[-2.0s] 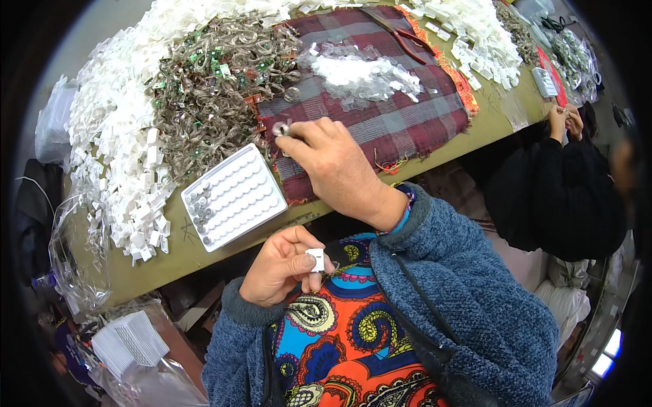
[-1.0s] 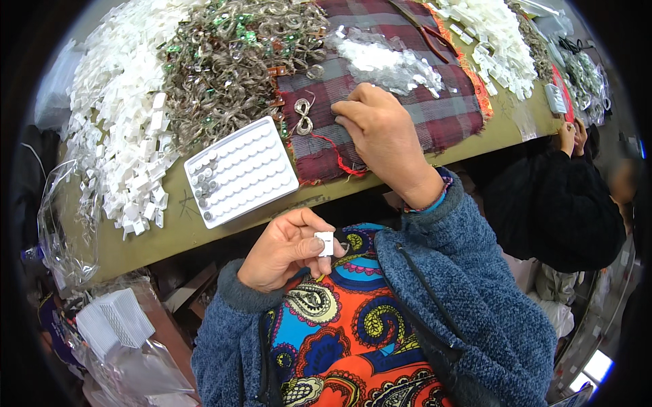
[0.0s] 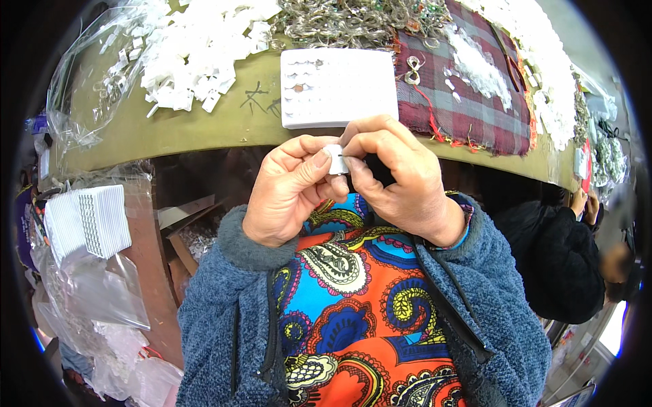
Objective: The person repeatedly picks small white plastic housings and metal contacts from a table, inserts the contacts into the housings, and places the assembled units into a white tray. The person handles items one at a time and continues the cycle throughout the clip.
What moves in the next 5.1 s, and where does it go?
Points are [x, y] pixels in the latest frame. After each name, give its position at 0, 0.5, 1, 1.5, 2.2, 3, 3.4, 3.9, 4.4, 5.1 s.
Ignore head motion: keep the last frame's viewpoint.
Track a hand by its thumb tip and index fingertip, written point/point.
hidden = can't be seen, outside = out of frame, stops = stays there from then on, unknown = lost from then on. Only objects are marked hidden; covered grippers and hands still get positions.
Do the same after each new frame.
white plastic battery housing: [335, 160] [249, 143] [207, 163] [212, 156] [222, 156] [224, 151] [221, 155] [232, 152] [310, 152] [318, 149]
white hinged plastic battery housing: hidden hidden [226, 96] [228, 104] [246, 127] [243, 125] [237, 128] [245, 127] [337, 145] [349, 138]
coiled light wire with circuit board: [413, 70] [413, 70] [413, 70] [413, 70] [413, 70] [413, 70] [413, 70] [425, 80] [439, 92] [374, 127]
left hand: [319, 152]/[336, 143] [240, 142]/[261, 129] [223, 138]/[241, 139] [227, 128]/[233, 126] [246, 137]/[251, 123] [240, 132]/[249, 117] [234, 134]/[244, 121] [247, 132]/[252, 117] [336, 146]/[353, 132] [346, 138]/[355, 120]
right hand: [352, 161]/[355, 154] [284, 109]/[274, 99] [252, 60]/[243, 59] [252, 86]/[246, 87] [283, 123]/[274, 115] [376, 8]/[370, 5] outside [408, 82]/[408, 79] [437, 110]/[446, 100] [389, 134]/[389, 126]

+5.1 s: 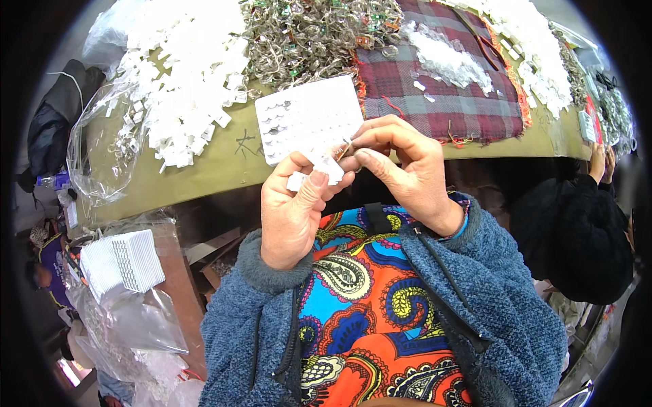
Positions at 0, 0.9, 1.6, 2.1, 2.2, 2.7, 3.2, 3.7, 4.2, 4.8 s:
white plastic battery housing: [296, 182] [288, 199] [284, 198] [283, 193] [283, 195] [270, 215] [266, 221] [233, 207] [244, 197] [249, 197]
white hinged plastic battery housing: [324, 166] [308, 179] [307, 174] [303, 170] [303, 172] [287, 194] [286, 201] [245, 178] [258, 167] [264, 167]
coiled light wire with circuit board: [341, 152] [374, 190] [319, 183] [317, 180] [317, 181] [313, 196] [347, 191] [276, 186] [278, 177] [281, 177]
left hand: [317, 168]/[326, 149] [315, 190]/[317, 164] [304, 188]/[313, 166] [301, 180]/[309, 168] [306, 183]/[310, 170] [306, 200]/[293, 187] [301, 207]/[292, 192] [237, 191]/[252, 170] [254, 180]/[265, 159] [258, 183]/[267, 167]
right hand: [358, 154]/[358, 147] [371, 162]/[367, 154] [325, 189]/[328, 185] [324, 192]/[325, 180] [325, 191]/[325, 178] [332, 201]/[315, 173] [326, 194]/[327, 189] [305, 160]/[294, 151] [299, 144]/[281, 133] [288, 166]/[273, 158]

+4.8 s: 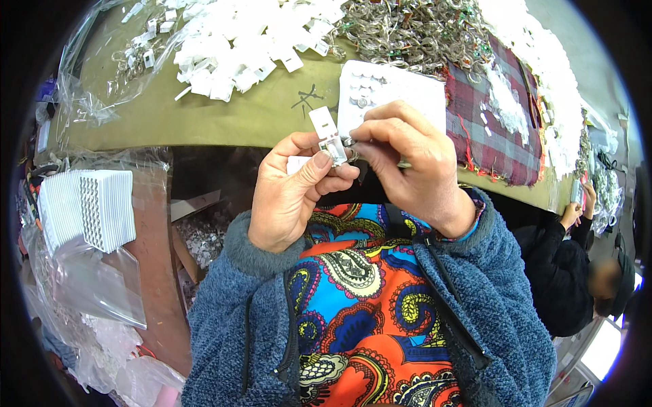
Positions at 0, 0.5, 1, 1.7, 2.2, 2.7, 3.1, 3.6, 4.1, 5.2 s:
white plastic battery housing: [297, 165] [304, 173] [304, 173] [307, 166] [286, 161] [290, 152] [300, 165] [298, 174] [292, 181] [362, 187]
white hinged plastic battery housing: [329, 136] [338, 147] [335, 150] [336, 142] [312, 143] [317, 129] [334, 138] [327, 143] [323, 161] [377, 199]
coiled light wire with circuit board: [350, 155] [363, 173] hidden hidden [347, 168] [354, 157] hidden hidden hidden [403, 201]
left hand: [318, 152]/[329, 137] [325, 164]/[338, 147] [331, 168]/[341, 161] [325, 156]/[337, 150] [311, 153]/[321, 141] [312, 140]/[325, 127] [322, 153]/[336, 140] [321, 161]/[331, 150] [323, 175]/[332, 166] [372, 186]/[374, 178]
right hand: [364, 146]/[358, 131] [363, 162]/[356, 145] [346, 172]/[348, 164] [346, 160]/[352, 152] [379, 134]/[371, 104] [380, 115]/[380, 103] [351, 147]/[353, 146] [345, 166]/[345, 158] [340, 158]/[340, 138] [468, 149]/[475, 144]

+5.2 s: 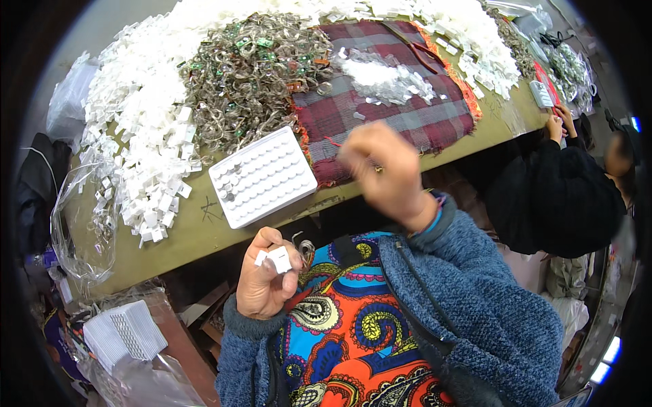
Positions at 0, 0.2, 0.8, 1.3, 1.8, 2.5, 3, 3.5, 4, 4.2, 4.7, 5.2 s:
white plastic battery housing: [262, 258] [273, 253] [252, 256] [241, 262] [205, 256] hidden hidden hidden hidden hidden hidden hidden
white hinged plastic battery housing: [279, 260] [293, 256] [278, 247] [263, 249] [221, 246] hidden hidden hidden hidden hidden hidden hidden
white hinged plastic battery housing: hidden hidden hidden hidden hidden hidden [205, 209] [205, 221] [199, 202] [197, 203] [191, 221] [246, 253]
coiled light wire with circuit board: [305, 249] [315, 248] [291, 237] hidden hidden hidden hidden hidden hidden hidden hidden hidden
coiled light wire with circuit board: hidden hidden hidden hidden hidden hidden hidden hidden hidden hidden [199, 206] [233, 232]
small clear plastic tab: [372, 122] [370, 124] [269, 235] [254, 250] hidden hidden hidden hidden hidden hidden hidden hidden
left hand: [261, 257]/[276, 242] [275, 253]/[287, 244] [261, 248]/[272, 229] [251, 250]/[259, 234] [211, 242]/[213, 228] [165, 213]/[151, 210] [203, 212]/[189, 196] [212, 229]/[217, 211] [210, 208]/[198, 203] [207, 208]/[197, 204] [184, 232]/[197, 208] [260, 263]/[251, 249]
right hand: [349, 162]/[349, 154] [376, 122]/[377, 117] [293, 225]/[288, 221] [275, 244]/[269, 241] [288, 219]/[277, 213] [301, 211]/[292, 208] [252, 218]/[241, 200] [230, 236]/[221, 231] [212, 143]/[215, 144] [201, 129]/[206, 125] [219, 208]/[212, 203] [244, 233]/[239, 226]

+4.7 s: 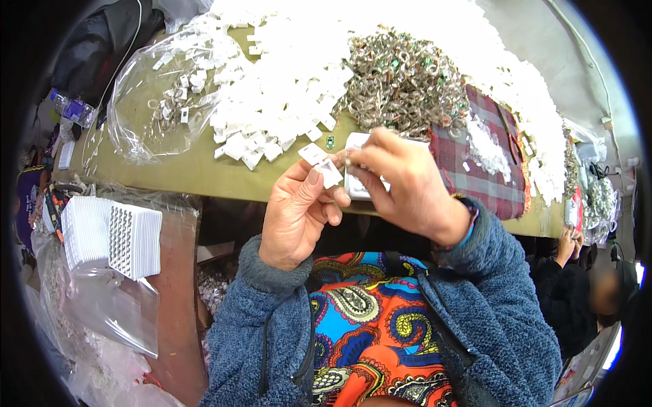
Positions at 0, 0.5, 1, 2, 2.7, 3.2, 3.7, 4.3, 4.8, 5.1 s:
white hinged plastic battery housing: [321, 165] [358, 222] [343, 202] [348, 210] [339, 200] [332, 207] [336, 219] [343, 204] [357, 214] [332, 193]
coiled light wire with circuit board: [342, 158] [357, 198] [372, 207] [363, 219] [351, 213] [362, 215] [363, 223] [372, 221] [362, 216] [355, 213]
left hand: [310, 169]/[332, 158] [366, 237]/[365, 221] [347, 215]/[352, 195] [350, 220]/[356, 204] [336, 206]/[344, 193] [349, 216]/[341, 199] [356, 225]/[341, 212] [341, 217]/[353, 195] [356, 232]/[359, 211] [329, 207]/[336, 187]
right hand: [362, 170]/[361, 163] [369, 205]/[365, 196] [380, 212]/[376, 202] [368, 218]/[368, 216] [357, 228]/[357, 205] [366, 225]/[363, 206] [367, 223]/[370, 217] [378, 221]/[380, 208] [367, 224]/[375, 219] [374, 174]/[366, 163]

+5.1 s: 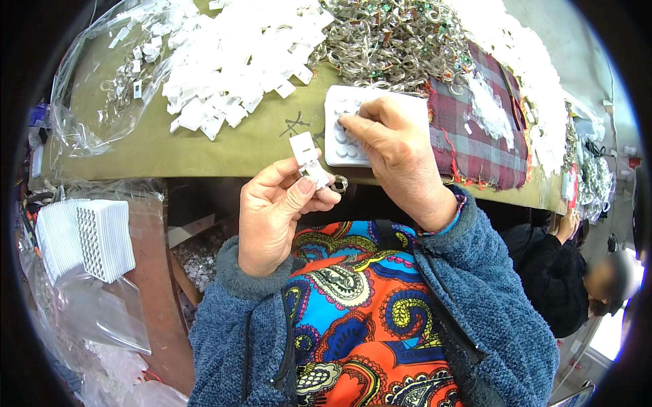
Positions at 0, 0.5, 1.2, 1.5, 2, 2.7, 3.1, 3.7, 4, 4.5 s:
white hinged plastic battery housing: [310, 160] [309, 154] [321, 166] [319, 158] [308, 164] [322, 164] [310, 157] [355, 207] [372, 219] [404, 206]
left hand: [307, 179]/[315, 152] [306, 169]/[318, 148] [313, 186]/[327, 160] [319, 182]/[329, 162] [306, 171]/[315, 160] [314, 181]/[327, 160] [307, 183]/[321, 167] [352, 219]/[358, 211] [359, 200]/[372, 200] [399, 193]/[401, 194]
right hand: [361, 136]/[351, 122] [361, 129]/[342, 113] [347, 182]/[332, 161] [339, 196]/[326, 170] [367, 123]/[353, 98] [347, 180]/[332, 160] [332, 207]/[308, 171] [354, 194]/[357, 191] [384, 238]/[388, 217] [436, 209]/[443, 198]

